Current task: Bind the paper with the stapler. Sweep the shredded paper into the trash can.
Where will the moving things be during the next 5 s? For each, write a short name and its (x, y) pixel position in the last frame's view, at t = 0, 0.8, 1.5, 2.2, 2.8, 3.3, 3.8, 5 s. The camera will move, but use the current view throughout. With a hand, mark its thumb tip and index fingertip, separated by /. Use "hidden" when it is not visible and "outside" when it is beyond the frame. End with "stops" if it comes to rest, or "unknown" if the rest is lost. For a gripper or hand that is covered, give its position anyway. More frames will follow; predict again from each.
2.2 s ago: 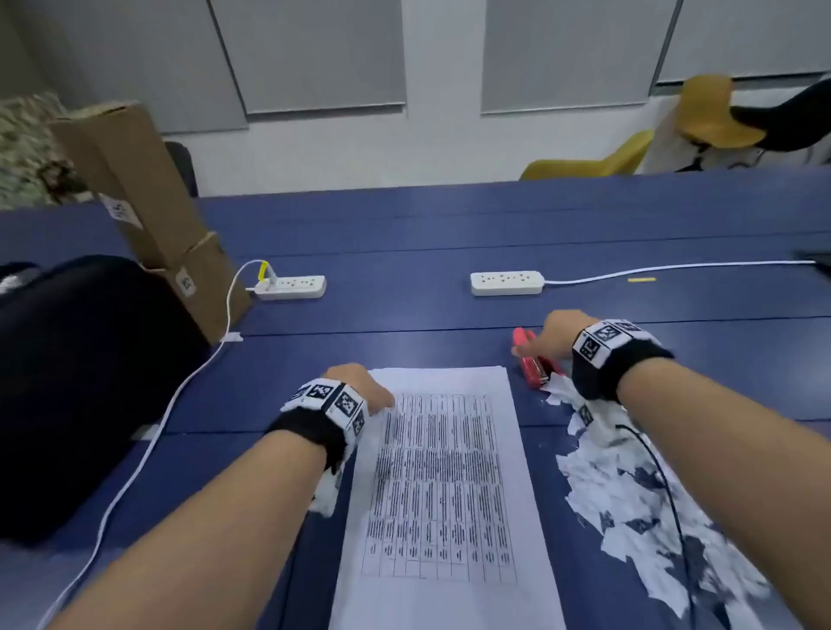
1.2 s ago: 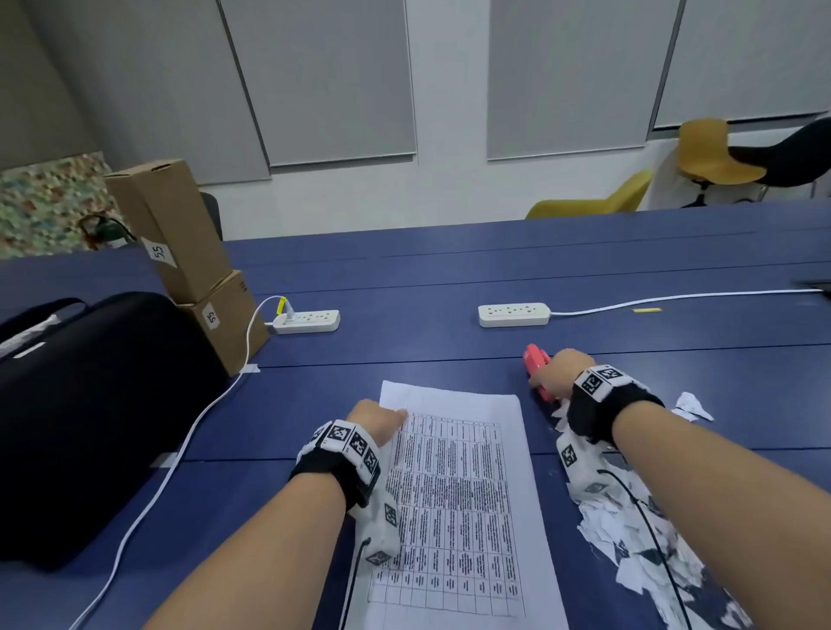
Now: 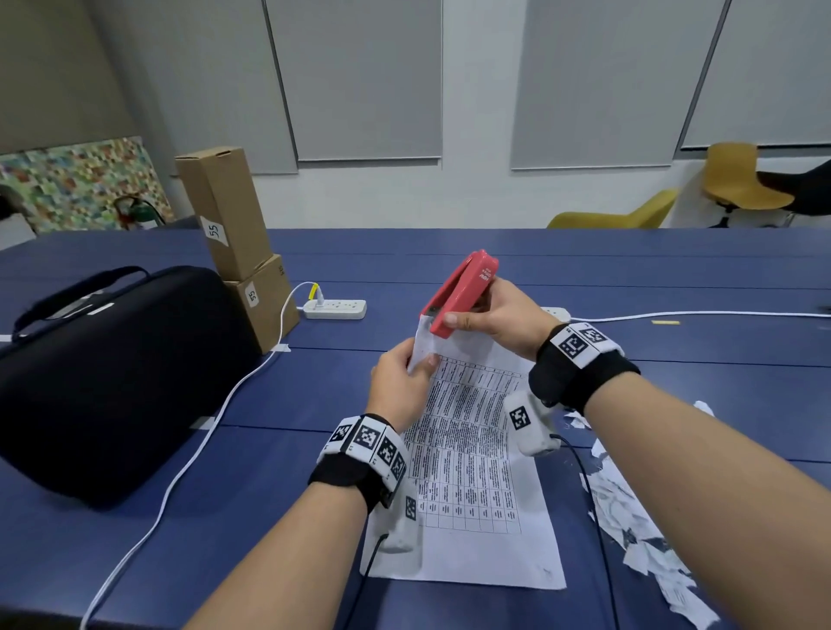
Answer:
stack of printed paper: (467, 449) (470, 462) (460, 441) (427, 401) (435, 345) (443, 363) stops
red stapler: (461, 292) (460, 299) (471, 248) (548, 396) stops
left hand: (435, 352)/(438, 361) (436, 360)/(421, 356) (435, 340)/(434, 346) (378, 289)/(380, 284) (399, 397)/(388, 410) (445, 371)/(405, 356) outside/(580, 594) outside/(771, 610)
right hand: (442, 321)/(445, 301) (441, 325)/(441, 306) (450, 267)/(457, 252) (521, 326)/(531, 363) (484, 378)/(494, 378) (534, 344)/(539, 359) outside unknown

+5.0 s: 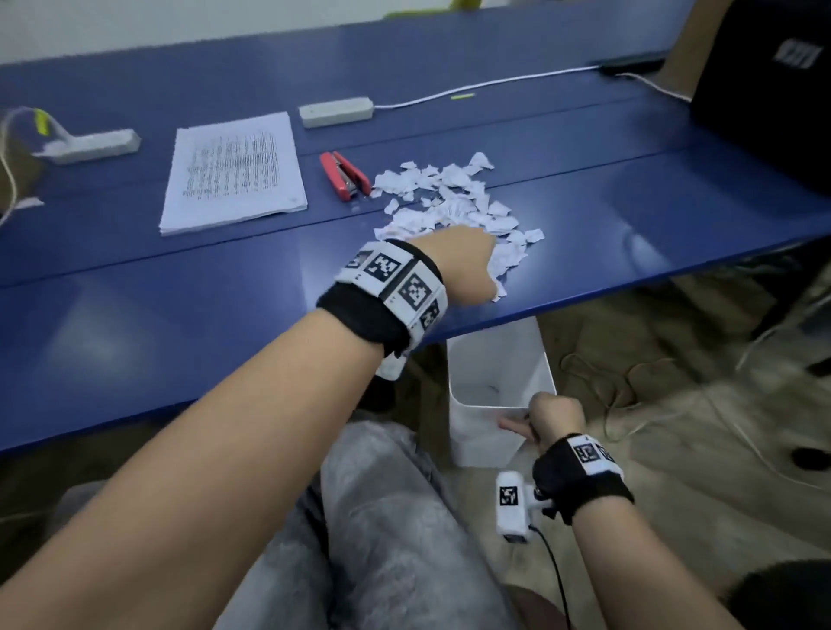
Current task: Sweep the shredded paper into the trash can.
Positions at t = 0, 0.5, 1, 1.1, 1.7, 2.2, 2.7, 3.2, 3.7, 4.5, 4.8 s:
small white trash can: hidden (520, 390) (523, 410) (517, 390) (518, 397) (519, 392) (524, 394) (533, 375) (551, 397) (507, 369) (528, 381)
left hand: (487, 277)/(481, 256) (509, 318)/(498, 306) (550, 351)/(543, 320) (521, 287)/(507, 276) (491, 325)/(473, 291) (472, 288)/(463, 280) (533, 294)/(512, 271) (532, 247)/(533, 247) (575, 340)/(553, 302) (475, 293)/(460, 281) (502, 258)/(483, 231)

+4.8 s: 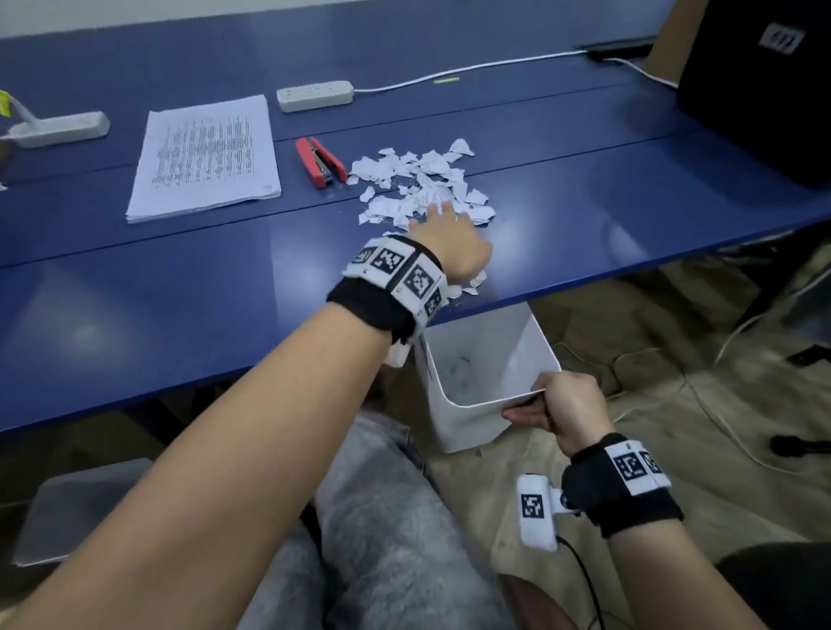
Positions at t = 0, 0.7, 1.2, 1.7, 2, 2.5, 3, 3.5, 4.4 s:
small white trash can: (487, 374) (489, 382) (486, 404) (474, 375) (480, 385) (479, 384) (480, 382) (476, 382) (488, 381)
left hand: (473, 248)/(456, 220) (512, 289)/(497, 248) (538, 335)/(524, 303) (413, 259)/(400, 258) (463, 308)/(441, 301) (441, 236)/(426, 238) (435, 259)/(433, 263) (421, 258)/(419, 272) (470, 240)/(466, 243)

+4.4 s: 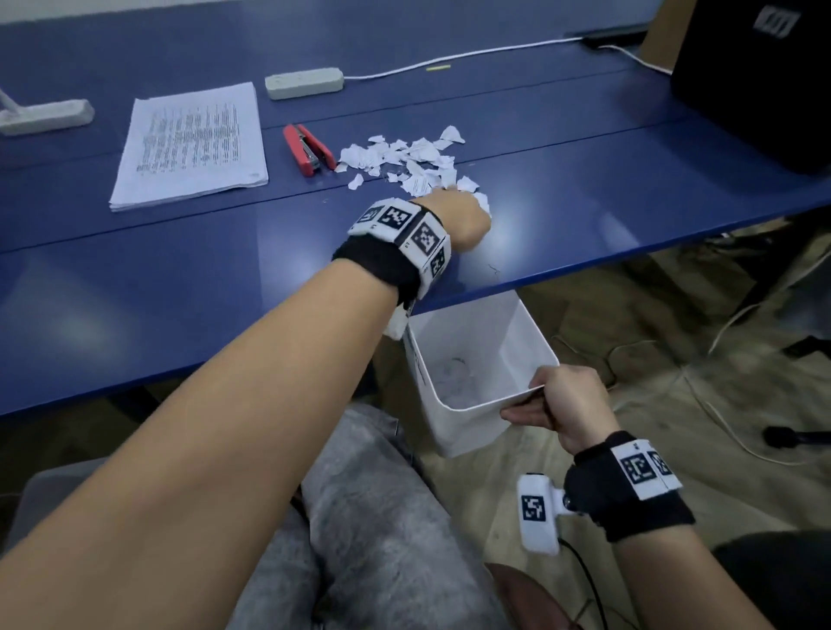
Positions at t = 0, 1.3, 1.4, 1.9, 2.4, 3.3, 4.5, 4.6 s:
small white trash can: (478, 369) (490, 363) (493, 366) (498, 375) (484, 361) (477, 361) (488, 374) (479, 367)
left hand: (457, 225)/(455, 228) (493, 249)/(497, 246) (509, 270)/(506, 258) (519, 282)/(496, 287) (457, 187)/(432, 177) (492, 238)/(494, 238) (507, 273)/(490, 274) (469, 229)/(447, 230)
right hand: (534, 391)/(522, 387) (547, 381)/(533, 382) (549, 384)/(536, 383) (547, 390)/(535, 388) (544, 377)/(532, 374) (533, 375)/(524, 376) (538, 394)/(525, 392) (540, 392)/(527, 388)

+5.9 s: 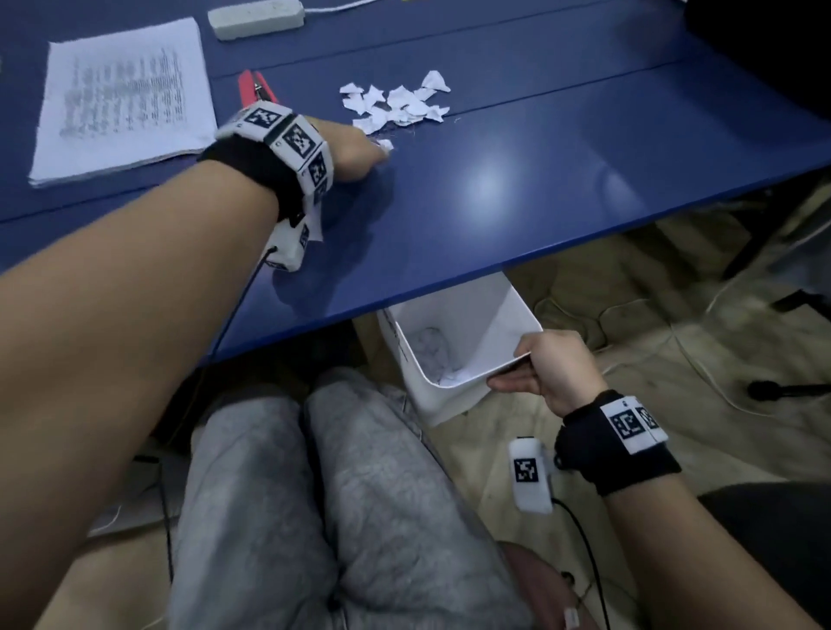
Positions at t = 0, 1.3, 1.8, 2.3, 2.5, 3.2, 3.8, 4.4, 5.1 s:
pile of shredded paper: (393, 109) (398, 108) (398, 105) (398, 105) (398, 105) (398, 105) (403, 94) (411, 121) (411, 148)
small white trash can: (458, 344) (465, 355) (475, 355) (469, 352) (480, 357) (468, 349) (460, 344) (474, 346) (490, 336)
left hand: (392, 154)/(357, 163) (455, 236)/(455, 217) (499, 250)/(484, 232) (468, 222)/(450, 191) (507, 288)/(488, 244) (345, 159)/(319, 153) (401, 126)/(387, 112) (439, 127)/(425, 107) (451, 99)/(434, 74)
right hand: (520, 356)/(507, 353) (527, 376)/(514, 375) (535, 381)/(520, 375) (534, 372)/(519, 368) (534, 375)/(520, 372) (529, 366)/(516, 365) (523, 360)/(509, 358) (539, 368)/(523, 364) (552, 360)/(540, 356)

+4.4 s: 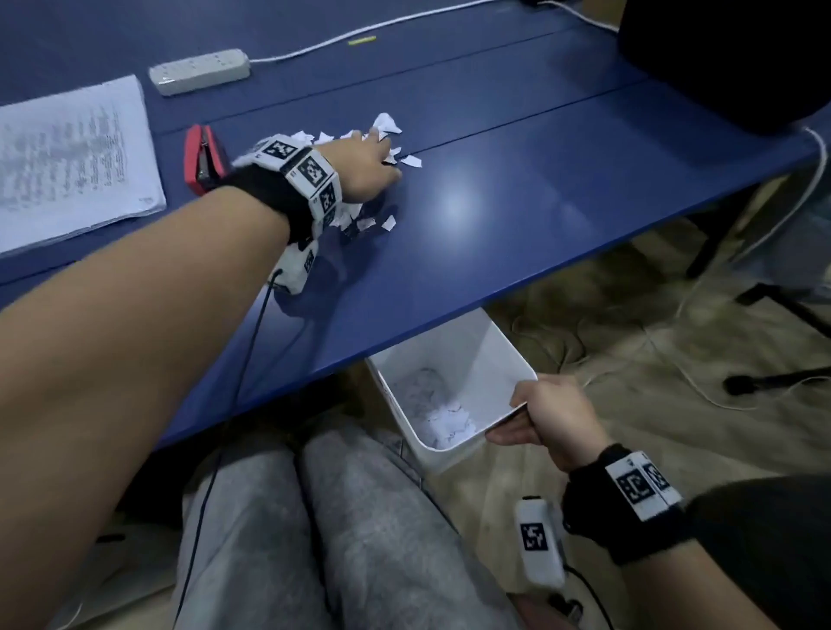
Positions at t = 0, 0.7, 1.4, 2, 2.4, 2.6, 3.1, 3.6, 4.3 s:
pile of shredded paper: (361, 169) (365, 193) (375, 198) (413, 203) (417, 253) (405, 258) (349, 230) (340, 232) (439, 422)
small white trash can: (449, 388) (464, 375) (465, 375) (462, 374) (458, 382) (458, 382) (454, 387) (469, 419) (455, 386)
left hand: (390, 171)/(376, 152) (400, 143)/(383, 118) (375, 122)/(353, 134) (387, 189)/(384, 182) (439, 214)/(415, 187) (456, 189)/(436, 184) (470, 272)/(429, 239) (520, 365)/(474, 318) (358, 209)/(341, 209)
right hand: (517, 406)/(501, 403) (529, 396)/(517, 391) (523, 391)/(509, 385) (522, 388)/(508, 385) (526, 403)/(509, 398) (525, 401)/(509, 398) (516, 408)/(500, 404) (518, 414)/(506, 411) (517, 403)/(503, 400)

